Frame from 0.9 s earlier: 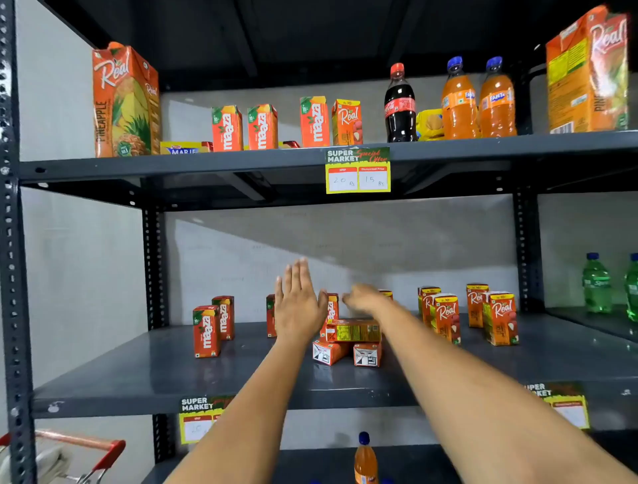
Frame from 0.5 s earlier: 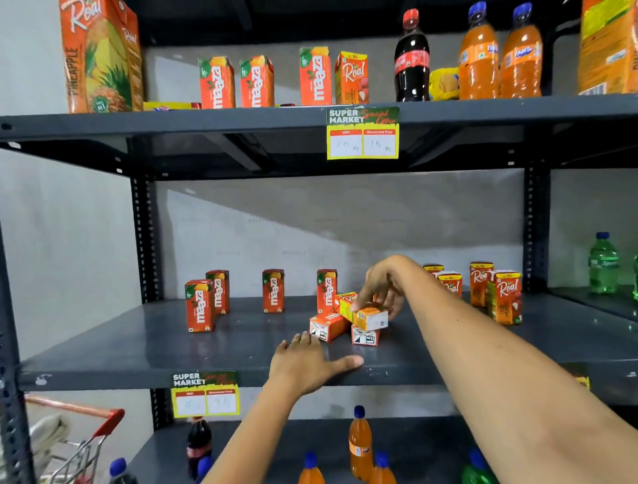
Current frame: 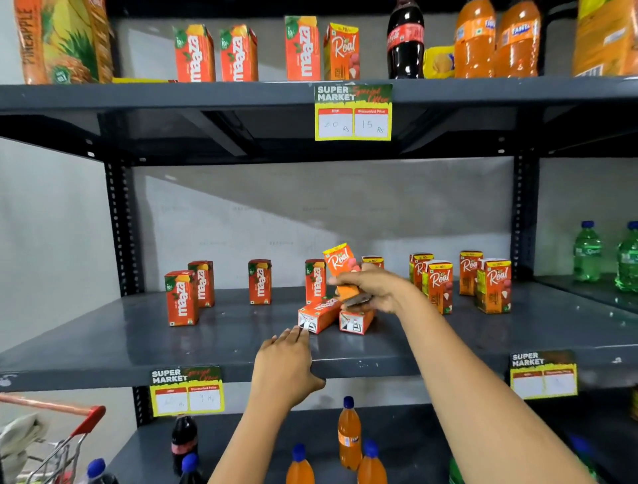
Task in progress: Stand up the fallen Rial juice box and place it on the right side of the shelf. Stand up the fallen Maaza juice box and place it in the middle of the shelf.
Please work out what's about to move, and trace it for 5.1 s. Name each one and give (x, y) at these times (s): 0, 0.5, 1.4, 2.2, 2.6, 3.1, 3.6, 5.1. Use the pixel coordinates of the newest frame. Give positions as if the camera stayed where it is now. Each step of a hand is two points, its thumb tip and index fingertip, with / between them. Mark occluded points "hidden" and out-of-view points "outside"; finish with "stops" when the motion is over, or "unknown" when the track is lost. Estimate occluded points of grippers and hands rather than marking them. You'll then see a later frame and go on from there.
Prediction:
small orange Real juice box: (343, 269) (360, 266) (385, 290) (377, 287) stops
small red Maaza juice box: (356, 319) (356, 319) (356, 319) (344, 310) (343, 288) (330, 258) (270, 268) (250, 296)
left hand: (323, 372)/(307, 322) (323, 370)/(309, 317) (327, 368)/(310, 315) (327, 368)/(310, 317) (324, 368)/(309, 317) (324, 368)/(309, 318) (289, 379)/(252, 319) (325, 375)/(293, 323)
right hand: (328, 286)/(339, 281) (378, 269)/(343, 267) (392, 289)/(394, 283) (329, 299)/(353, 305) (351, 293)/(352, 289) (342, 274)/(342, 263) (275, 280)/(279, 274) (307, 303)/(316, 311)

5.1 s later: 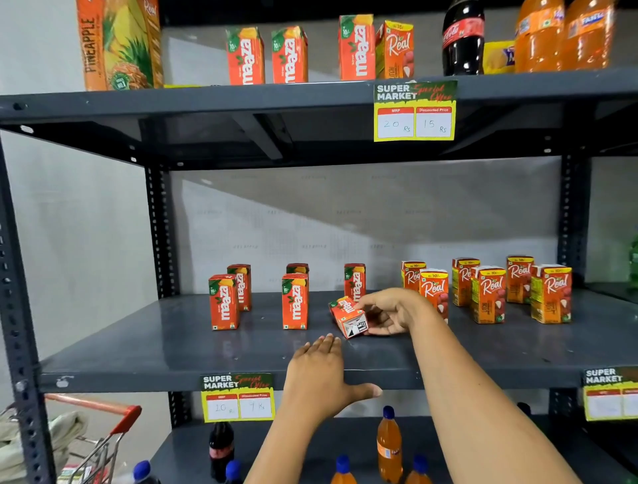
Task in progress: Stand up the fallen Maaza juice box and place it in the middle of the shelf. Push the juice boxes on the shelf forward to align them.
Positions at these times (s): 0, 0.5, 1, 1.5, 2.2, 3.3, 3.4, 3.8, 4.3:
small red Maaza juice box: (349, 316) (363, 264) (363, 273) (356, 301) stops
left hand: (378, 386)/(339, 330) (378, 386)/(337, 330) (379, 385)/(338, 331) (378, 385)/(339, 332) (308, 323)/(271, 313) (305, 320)/(273, 315) (305, 320)/(274, 315) (303, 321)/(276, 316) (398, 339)/(370, 331)
right hand: (351, 310)/(360, 318) (372, 281)/(370, 275) (370, 292)/(367, 280) (364, 312)/(365, 306) (342, 322)/(375, 310) (343, 323)/(369, 314) (342, 322)/(368, 313) (340, 322)/(366, 313) (432, 332)/(449, 321)

